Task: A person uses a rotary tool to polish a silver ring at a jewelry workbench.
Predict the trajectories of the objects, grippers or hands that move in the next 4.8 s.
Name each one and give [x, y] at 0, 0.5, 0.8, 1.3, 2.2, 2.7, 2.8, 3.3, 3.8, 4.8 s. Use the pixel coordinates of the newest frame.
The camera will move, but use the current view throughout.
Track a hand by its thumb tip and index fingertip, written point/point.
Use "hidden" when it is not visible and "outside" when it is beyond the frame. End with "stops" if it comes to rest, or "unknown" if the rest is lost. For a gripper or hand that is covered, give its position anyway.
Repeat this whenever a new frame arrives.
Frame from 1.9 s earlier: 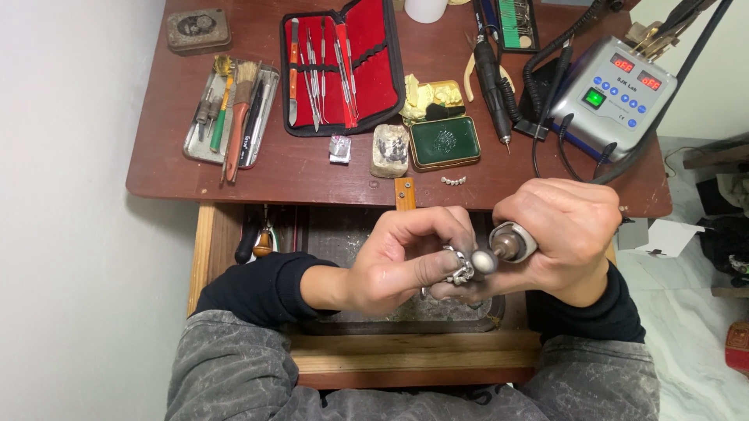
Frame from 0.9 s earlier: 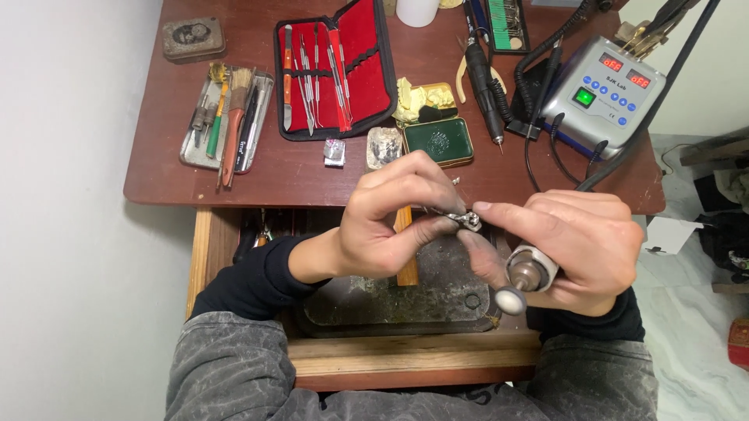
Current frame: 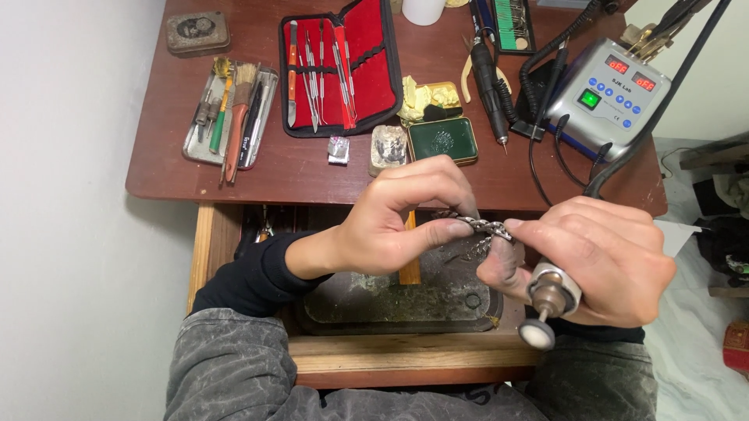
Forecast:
silver chain bracelet: [486, 229] [451, 236] [461, 247] [456, 253] stops
rotary handpiece with polishing wheel: [552, 290] [543, 283] [515, 233] [507, 240] [503, 233] [501, 237] [504, 232] [507, 233] [507, 229] [500, 239]
left hand: [470, 226]/[470, 218] [453, 229]/[468, 226] [457, 240]/[467, 232] [448, 247]/[461, 246] stops
right hand: [497, 231]/[511, 224] [465, 270]/[503, 234] [438, 275]/[505, 209] [463, 273]/[505, 219] [460, 276]/[498, 213] [457, 265]/[495, 215] [455, 271]/[497, 213] [440, 270]/[500, 212] [448, 269]/[500, 213] [451, 274]/[497, 218]

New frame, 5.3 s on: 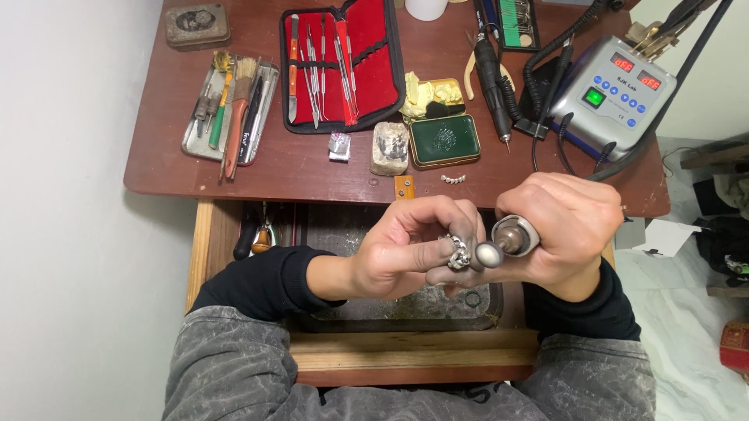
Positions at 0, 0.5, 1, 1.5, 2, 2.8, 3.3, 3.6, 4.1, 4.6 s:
silver chain bracelet: [459, 254] [460, 265] [465, 278] [464, 276] [464, 270] [466, 274] [464, 280] stops
rotary handpiece with polishing wheel: [514, 236] [509, 247] [508, 250] [509, 251] [510, 250] [514, 247] [507, 250] [511, 254] [510, 256] [515, 260]
left hand: [450, 247]/[463, 249] [455, 255]/[465, 256] [461, 270]/[471, 271] [464, 267]/[471, 268] [462, 265]/[471, 263] [462, 269]/[472, 267] [463, 275]/[471, 273] [463, 272]/[470, 270] [457, 272]/[470, 270] [458, 277]/[470, 280]
right hand: [455, 274]/[508, 216] [454, 284]/[501, 225] [462, 294]/[504, 228] [461, 290]/[503, 229] [466, 287]/[505, 230] [466, 286]/[507, 226] [468, 287]/[502, 232] [479, 286]/[502, 233] stops

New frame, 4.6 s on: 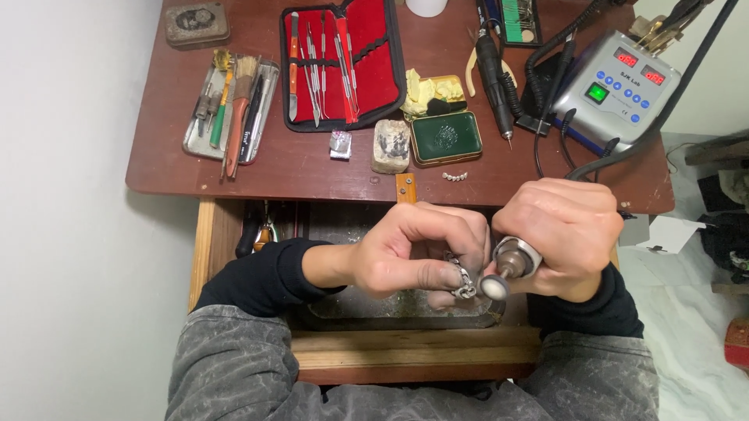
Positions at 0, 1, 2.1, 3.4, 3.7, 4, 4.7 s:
silver chain bracelet: [463, 282] [463, 281] [464, 277] [372, 136] [389, 142] [443, 213] [458, 269]
rotary handpiece with polishing wheel: [515, 258] [507, 256] [516, 261] [437, 146] [440, 135] [554, 181] [519, 246]
left hand: [458, 275]/[470, 278] [462, 277]/[471, 277] [458, 273]/[467, 274] [367, 133]/[376, 122] [387, 136]/[397, 124] [444, 211]/[458, 209] [456, 265]/[469, 266]
right hand: [485, 283]/[502, 231] [477, 291]/[500, 233] [486, 275]/[505, 232] [456, 162]/[437, 139] [444, 142]/[441, 129] [470, 256]/[534, 166] [449, 287]/[510, 228]

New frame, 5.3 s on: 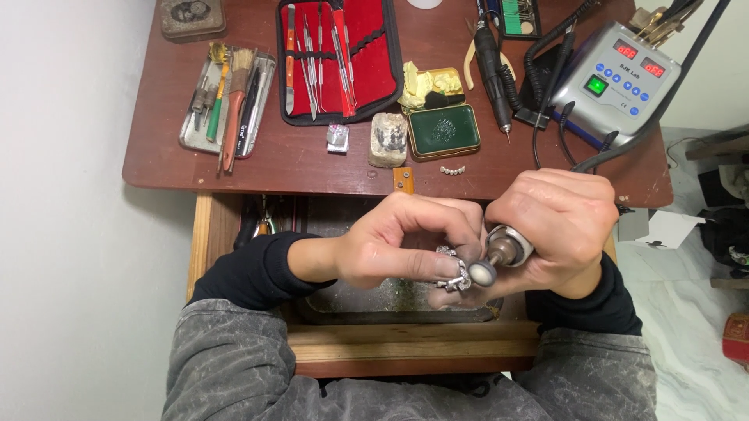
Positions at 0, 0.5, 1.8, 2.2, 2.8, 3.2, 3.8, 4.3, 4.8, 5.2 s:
silver chain bracelet: [458, 274] [459, 272] [461, 276] [460, 264] [461, 264] [460, 266] [459, 259] [458, 257] [461, 264] [459, 264]
left hand: [456, 270]/[471, 270] [459, 265]/[472, 268] [458, 268]/[471, 272] [458, 257]/[467, 261] [460, 254]/[466, 261] [459, 259]/[466, 262] [456, 254]/[463, 258] [453, 248]/[464, 253] [456, 257]/[467, 255] [456, 255]/[466, 254]
right hand: [436, 304]/[496, 226] [438, 307]/[497, 229] [440, 304]/[502, 235] [455, 286]/[503, 225] [453, 290]/[499, 224] [459, 289]/[499, 223] [465, 275]/[494, 228] [463, 281]/[499, 225] [466, 284]/[499, 226] [471, 279]/[499, 228]

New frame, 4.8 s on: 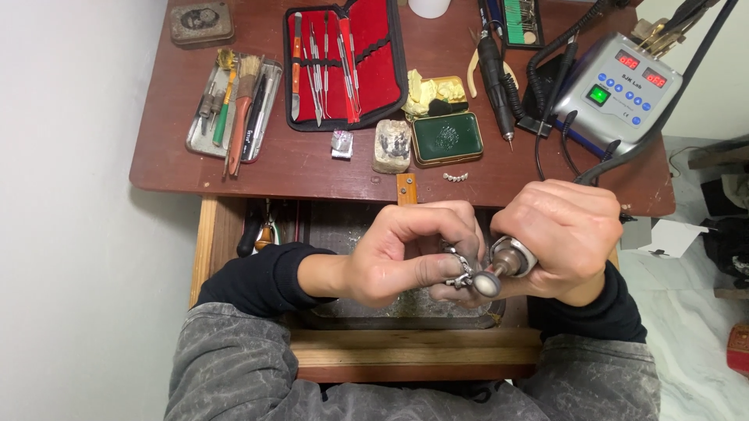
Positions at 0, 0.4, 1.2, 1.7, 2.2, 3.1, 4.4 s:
silver chain bracelet: [463, 270] [462, 270] [462, 274] [465, 280] [465, 280] [464, 280] [472, 233]
rotary handpiece with polishing wheel: [511, 256] [510, 255] [513, 257] [511, 260] [511, 259] [515, 257] [547, 290]
left hand: [459, 263]/[470, 262] [459, 262]/[468, 261] [460, 271]/[470, 272] [464, 276]/[474, 277] [463, 276]/[473, 277] [461, 274]/[474, 278] [469, 235]/[472, 218]
right hand: [469, 290]/[502, 234] [474, 286]/[502, 235] [471, 293]/[502, 233] [471, 297]/[505, 238] [474, 297]/[506, 239] [463, 300]/[507, 237] [471, 258]/[493, 221]

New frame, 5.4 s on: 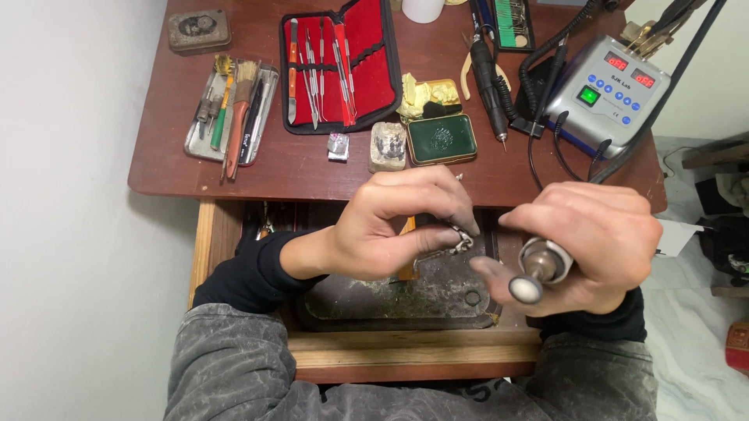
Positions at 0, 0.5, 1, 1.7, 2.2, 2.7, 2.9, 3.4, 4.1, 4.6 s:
silver chain bracelet: [460, 242] [457, 246] [447, 232] [381, 135] [385, 150] [449, 242] [454, 245] [453, 251] [456, 262] [458, 266]
rotary handpiece with polishing wheel: [544, 261] [513, 235] [504, 227] [436, 151] [455, 126] [513, 229] [508, 234] [501, 234] [501, 236] [506, 246]
left hand: [462, 234]/[472, 229] [450, 239]/[463, 236] [440, 228]/[452, 223] [373, 126]/[382, 117] [376, 133]/[388, 127] [444, 232]/[452, 227] [447, 238]/[459, 235] [446, 243]/[460, 243] [454, 256]/[468, 255] [457, 259]/[470, 258]
right hand: [471, 257]/[502, 224] [438, 278]/[507, 216] [435, 275]/[494, 208] [442, 161]/[436, 151] [454, 141]/[448, 115] [430, 274]/[504, 208] [451, 266]/[503, 212] [444, 274]/[497, 213] [452, 293]/[493, 215] [459, 287]/[500, 229]

